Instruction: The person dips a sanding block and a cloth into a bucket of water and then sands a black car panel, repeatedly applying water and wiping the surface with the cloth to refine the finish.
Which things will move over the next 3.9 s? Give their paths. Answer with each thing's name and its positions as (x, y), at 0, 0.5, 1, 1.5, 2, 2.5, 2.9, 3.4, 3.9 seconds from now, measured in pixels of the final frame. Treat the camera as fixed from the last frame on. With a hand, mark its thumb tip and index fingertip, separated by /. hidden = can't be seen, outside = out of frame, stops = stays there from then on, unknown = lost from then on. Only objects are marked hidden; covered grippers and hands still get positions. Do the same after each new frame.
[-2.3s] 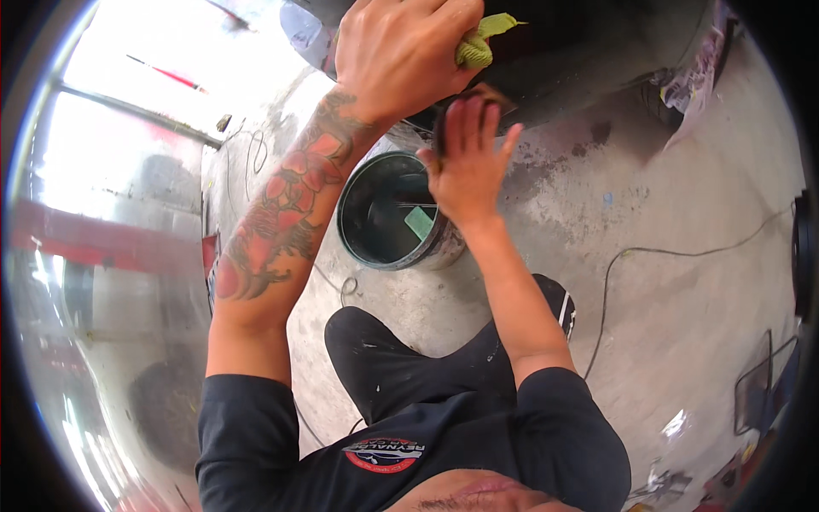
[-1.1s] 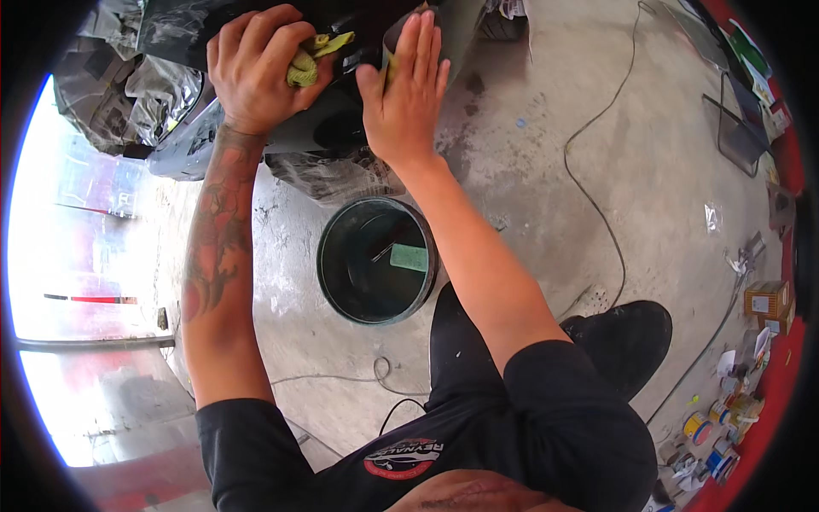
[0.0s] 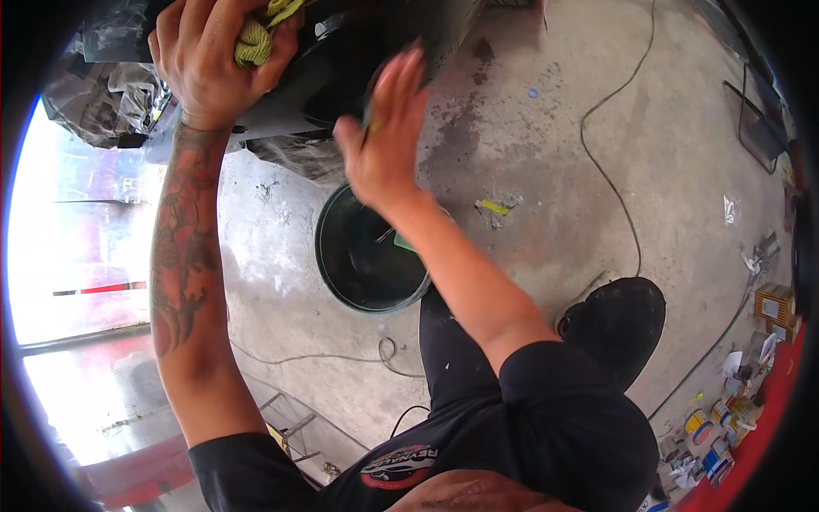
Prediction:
yellow-green cloth: (258, 36) (244, 43) (218, 36) outside outside outside outside outside outside
gray sandpaper sheet with yellow backing: (376, 100) (392, 91) (417, 28) (421, 16) (406, 54) (379, 86) (399, 61) (358, 88) (326, 107)
left hand: (275, 13)/outside (261, 18)/outside (245, 15)/(229, 3) outside outside outside outside outside outside
right hand: (333, 108)/(402, 42) (353, 98)/(420, 47) (387, 30)/(445, 1) (376, 23)/(433, 6) (374, 50)/(429, 29) (355, 75)/(415, 43) (367, 60)/(418, 31) (315, 103)/(378, 46) (288, 142)/(326, 71)

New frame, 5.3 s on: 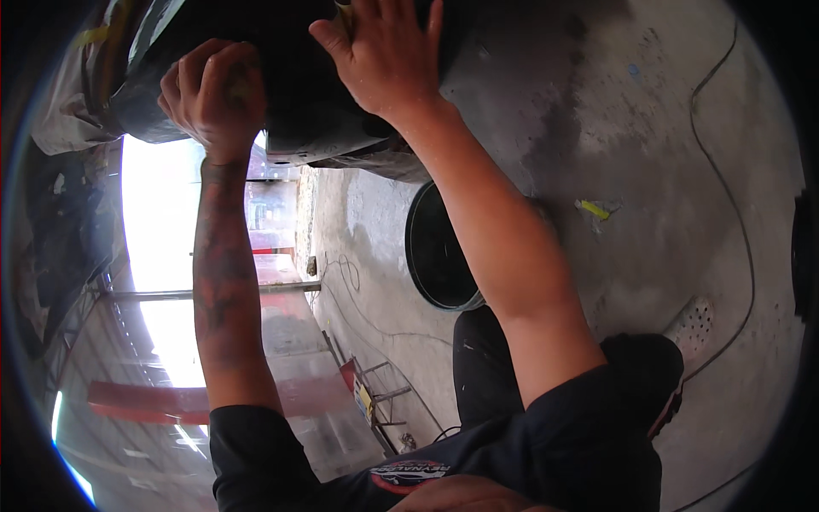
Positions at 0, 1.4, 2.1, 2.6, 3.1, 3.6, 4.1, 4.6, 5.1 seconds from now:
yellow-green cloth: (238, 87) (247, 54) (249, 62) (242, 66) (236, 62) (243, 58) (244, 60) (248, 60) (242, 65)
gray sandpaper sheet with yellow backing: (348, 13) (420, 42) (340, 92) (321, 69) (391, 56) (423, 63) (404, 62) (341, 91) (327, 72)
left hand: (248, 51)/(252, 44) (264, 19)/(260, 11) (258, 24)/(260, 19) (255, 21)/(259, 15) (256, 21)/(255, 19) (261, 21)/(259, 8) (260, 26)/(257, 11) stops
right hand: (311, 46)/outside (376, 57)/(432, 10) (317, 119)/(339, 48) (304, 99)/(302, 39) (345, 85)/(400, 18) (382, 73)/(441, 22) (363, 72)/(415, 13) (310, 110)/(343, 32) (306, 76)/outside

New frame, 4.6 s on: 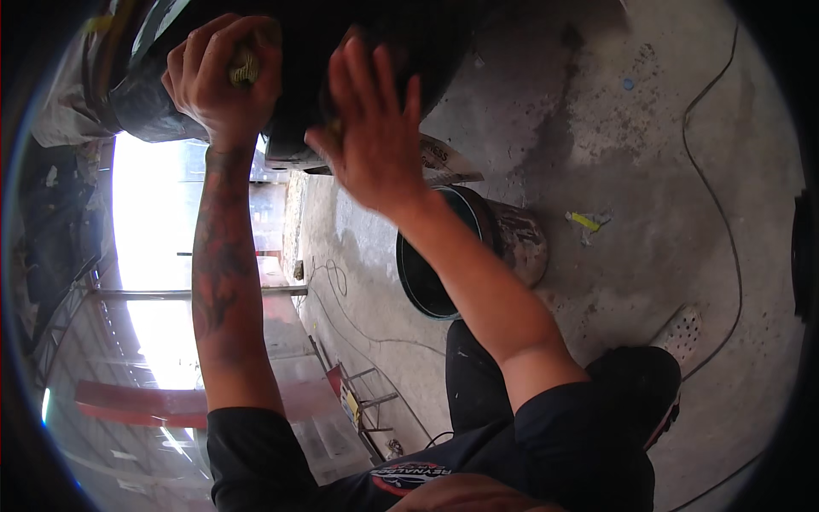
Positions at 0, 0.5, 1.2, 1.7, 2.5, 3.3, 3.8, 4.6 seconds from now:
gray sandpaper sheet with yellow backing: (337, 102) (323, 82) (357, 40) (393, 86) hidden hidden hidden hidden
left hand: (258, 32)/(258, 17) (258, 36)/(257, 23) (260, 34)/(259, 23) (257, 31)/(255, 18) (251, 29)/(248, 16) (259, 25)/(260, 34) (261, 25)/(261, 31) (256, 33)/(245, 25)
right hand: (305, 120)/(341, 42) (302, 86)/(331, 8) (318, 61)/outside (354, 95)/(411, 34) (412, 24)/outside (301, 132)/(316, 59) (306, 85)/(338, 8) outside

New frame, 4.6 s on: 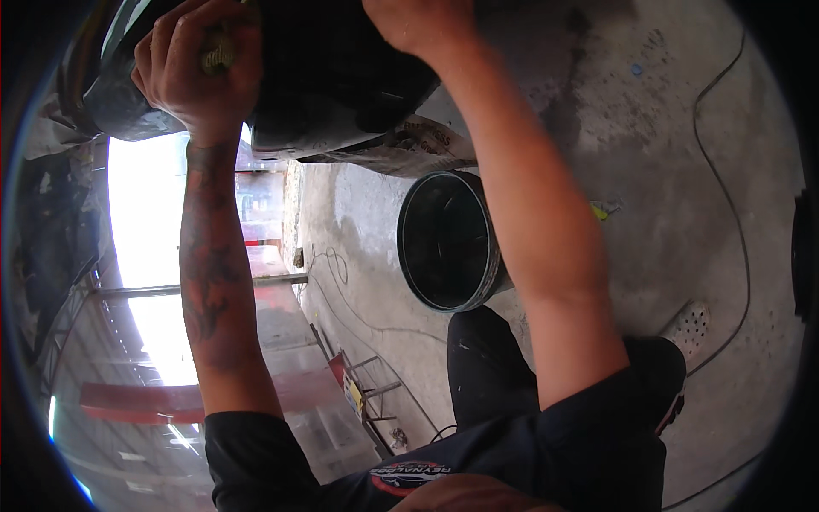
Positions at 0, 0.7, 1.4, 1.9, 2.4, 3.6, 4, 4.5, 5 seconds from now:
yellow-green cloth: (218, 52) (229, 45) (217, 49) (229, 48) (403, 221) (425, 202) outside hidden outside
gray sandpaper sheet with yellow backing: hidden (396, 89) (432, 33) (327, 90) outside (692, 48) (742, 67) hidden hidden
left hand: (246, 12)/(232, 3) (250, 8)/(243, 1) (247, 5)/(234, 1) outside (412, 209)/(412, 202) (435, 204)/(435, 157) outside unknown
right hand: outside (350, 101)/(409, 30) (388, 50)/(446, 3) (297, 111)/(326, 28) outside (706, 52)/(697, 24) unknown

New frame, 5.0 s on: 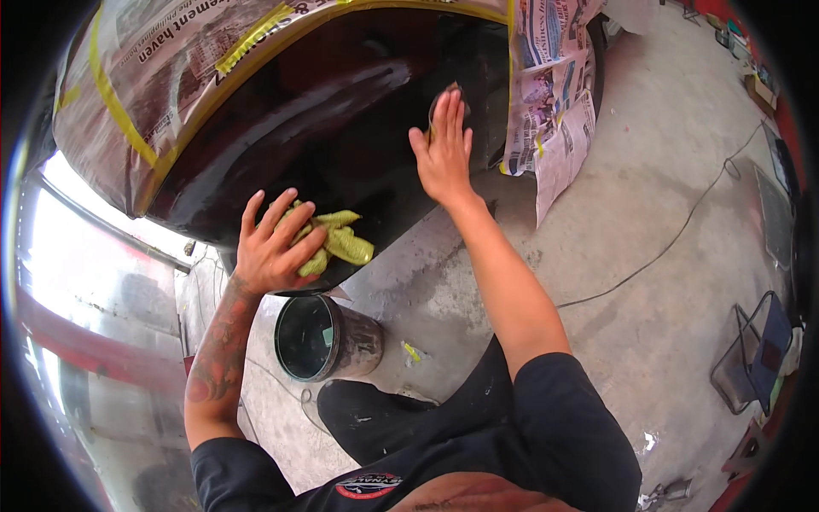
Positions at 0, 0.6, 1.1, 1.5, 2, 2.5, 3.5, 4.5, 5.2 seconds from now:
yellow-green cloth: (326, 241) (320, 242) (325, 244) (324, 245) (324, 243) (333, 237) (333, 355) (274, 355) (302, 367)
gray sandpaper sheet with yellow backing: (444, 113) (447, 58) (474, 73) (456, 90) (457, 88) (477, 90) (322, 310) (246, 340) (309, 316)
left hand: (319, 252)/(322, 225) (322, 256)/(319, 230) (321, 253)/(320, 229) (320, 252)/(318, 229) (320, 253)/(320, 228) (332, 251)/(331, 227) (306, 324)/(318, 338) (244, 352)/(261, 349) (273, 337)/(288, 342)
right hand: (412, 118)/(449, 81) (418, 83)/(449, 39) (464, 93)/(470, 42) (454, 114)/(449, 55) (456, 112)/(453, 54) (471, 110)/(464, 56) (335, 299)/(335, 305) (297, 321)/(295, 317) (315, 316)/(321, 314)

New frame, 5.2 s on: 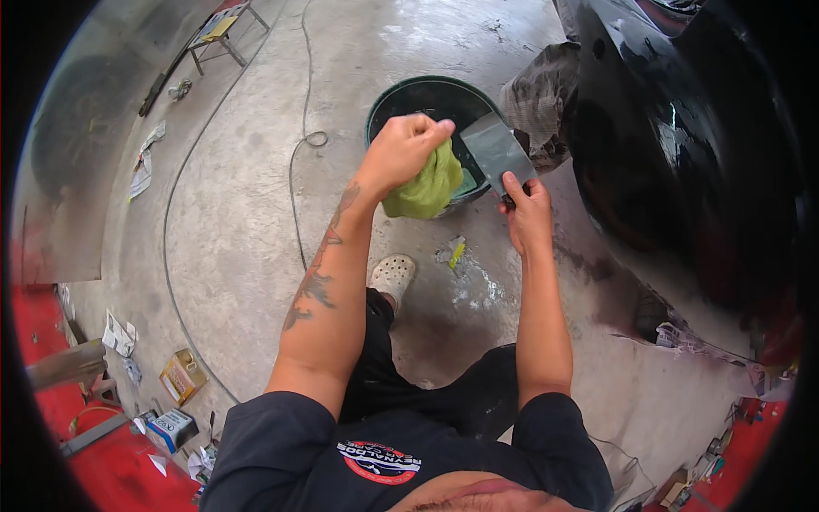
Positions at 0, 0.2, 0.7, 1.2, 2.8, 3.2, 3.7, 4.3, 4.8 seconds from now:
yellow-green cloth: (425, 184) (441, 209) (455, 218) (477, 239) (564, 406) (758, 365) (755, 314) (750, 332) (747, 337)
gray sandpaper sheet with yellow backing: (496, 154) (492, 159) (500, 188) (519, 182) (634, 393) (573, 444) (650, 410) (737, 348) (757, 340)
black sanding block: (511, 198) (529, 159) (553, 198) (536, 210) (625, 396) (572, 445) (643, 411) (733, 352) (753, 343)
left hand: (453, 118)/(447, 140) (483, 148)/(460, 181) (494, 172)/(477, 169) (539, 203)/(521, 159) (605, 401)/(630, 379) (757, 388)/(768, 375) (742, 329)/(756, 344) (744, 326)/(757, 345) (746, 323)/(759, 342)
right hand: (505, 168)/(506, 171) (498, 189)/(506, 183) (556, 219)/(565, 185) (528, 243)/(547, 206) (639, 395)/(648, 386) (587, 446)/(592, 448) (648, 408)/(656, 410) (728, 346)/(740, 358) (747, 333)/(757, 347)

